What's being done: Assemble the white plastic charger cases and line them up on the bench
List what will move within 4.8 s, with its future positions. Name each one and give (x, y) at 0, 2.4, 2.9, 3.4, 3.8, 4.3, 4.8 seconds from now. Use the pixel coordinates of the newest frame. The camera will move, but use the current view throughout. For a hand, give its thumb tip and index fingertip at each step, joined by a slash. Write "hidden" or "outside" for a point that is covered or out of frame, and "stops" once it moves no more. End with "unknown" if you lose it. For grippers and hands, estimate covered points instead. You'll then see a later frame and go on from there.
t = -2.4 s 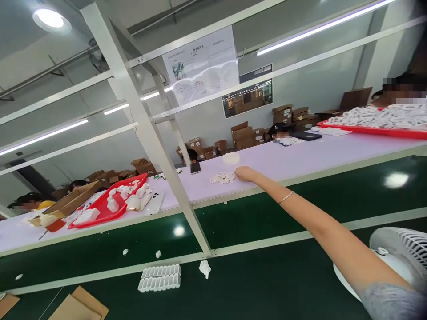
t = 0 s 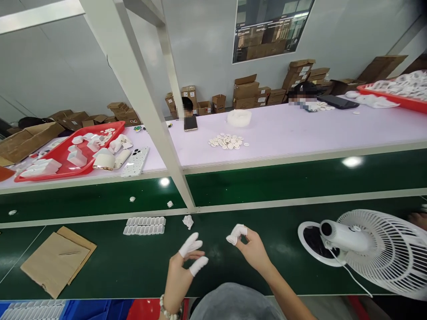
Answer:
white plastic charger case: (161, 229) (160, 229) (168, 237) (176, 228) (180, 238) (166, 278) (169, 280)
charger circuit board with white pad: (169, 204) (169, 204) (169, 204) (180, 219) (188, 232) (182, 274) (183, 276)
left hand: (205, 259)/(199, 235) (164, 237)/(161, 237) (171, 244)/(173, 242) (182, 230)/(177, 226) (186, 246)/(181, 230) (159, 266)/(172, 257) (165, 266)/(176, 258)
right hand: (227, 237)/(235, 244) (204, 219)/(205, 218) (205, 202)/(207, 199) unknown

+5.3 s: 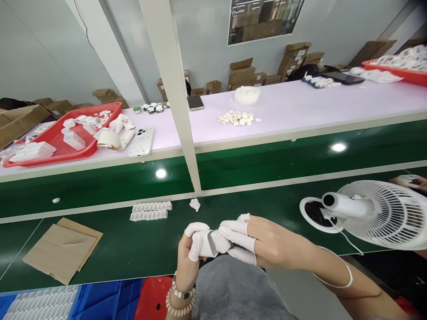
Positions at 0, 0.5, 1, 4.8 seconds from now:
white plastic charger case: (207, 244) (209, 243) (206, 239) (215, 202)
white plastic charger case: (165, 214) (165, 214) (165, 214) (144, 237)
charger circuit board with white pad: (171, 167) (171, 167) (171, 167) (158, 233)
left hand: (198, 235)/(205, 230) (202, 234)/(207, 228) (199, 229)/(207, 227) (131, 251)/(129, 243)
right hand: (232, 249)/(222, 237) (233, 246)/(222, 237) (220, 255)/(209, 233) (150, 240)/(152, 232)

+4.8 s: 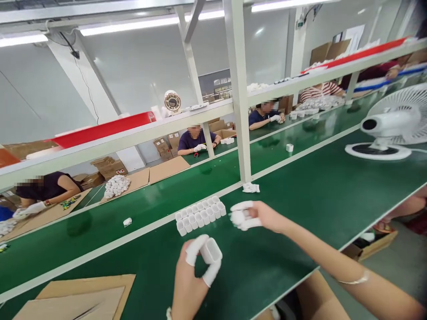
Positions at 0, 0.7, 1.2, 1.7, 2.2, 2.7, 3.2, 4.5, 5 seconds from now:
white plastic charger case: (211, 252) (209, 230) (210, 232) (209, 232) (210, 234) (217, 239) (222, 240) stops
charger circuit board with white pad: (238, 217) (221, 229) (223, 237) (222, 237) (221, 238) (226, 247) stops
left hand: (213, 255)/(206, 234) (210, 237)/(206, 221) (211, 240)/(209, 222) (212, 242)/(209, 224) (215, 242)/(210, 223) (222, 249)/(214, 228) (226, 250)/(219, 229) stops
right hand: (239, 214)/(233, 208) (225, 231)/(217, 214) (226, 237)/(216, 217) (225, 235)/(215, 216) (225, 236)/(214, 217) (224, 233)/(211, 218) (222, 237)/(212, 227) (222, 234)/(210, 225) (228, 231)/(212, 224)

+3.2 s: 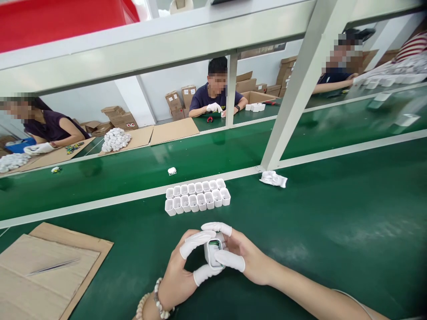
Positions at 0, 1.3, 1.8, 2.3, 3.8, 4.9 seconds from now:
white plastic charger case: (213, 253) (228, 254) hidden (197, 282) (329, 125) (329, 125)
white plastic charger case: (169, 206) (169, 206) (169, 206) (169, 206) (139, 183) (159, 199)
charger circuit board with white pad: (171, 171) (171, 171) (171, 171) (171, 171) (222, 162) (184, 196)
left hand: (217, 267)/(214, 239) (219, 264)/(214, 239) (216, 268)/(213, 242) (212, 263)/(205, 234) (132, 194)/(124, 168) (157, 207)/(157, 180)
right hand: (215, 256)/(203, 229) (215, 248)/(202, 224) (226, 254)/(204, 232) (211, 273)/(202, 235) (223, 163)/(225, 159) (197, 207)/(175, 182)

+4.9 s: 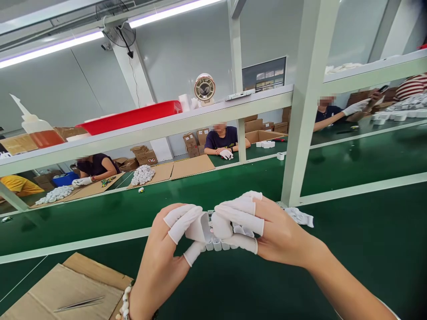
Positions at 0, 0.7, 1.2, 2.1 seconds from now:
white plastic charger case: (198, 228) (199, 228) (203, 231) (218, 235)
charger circuit board with white pad: (221, 225) (218, 225) (218, 230) (223, 233)
left hand: (197, 235)/(202, 211) (200, 235)/(204, 212) (209, 240)/(208, 215) (220, 250)/(217, 220)
right hand: (231, 235)/(216, 213) (229, 234)/(212, 213) (229, 243)/(207, 217) (218, 241)/(203, 199)

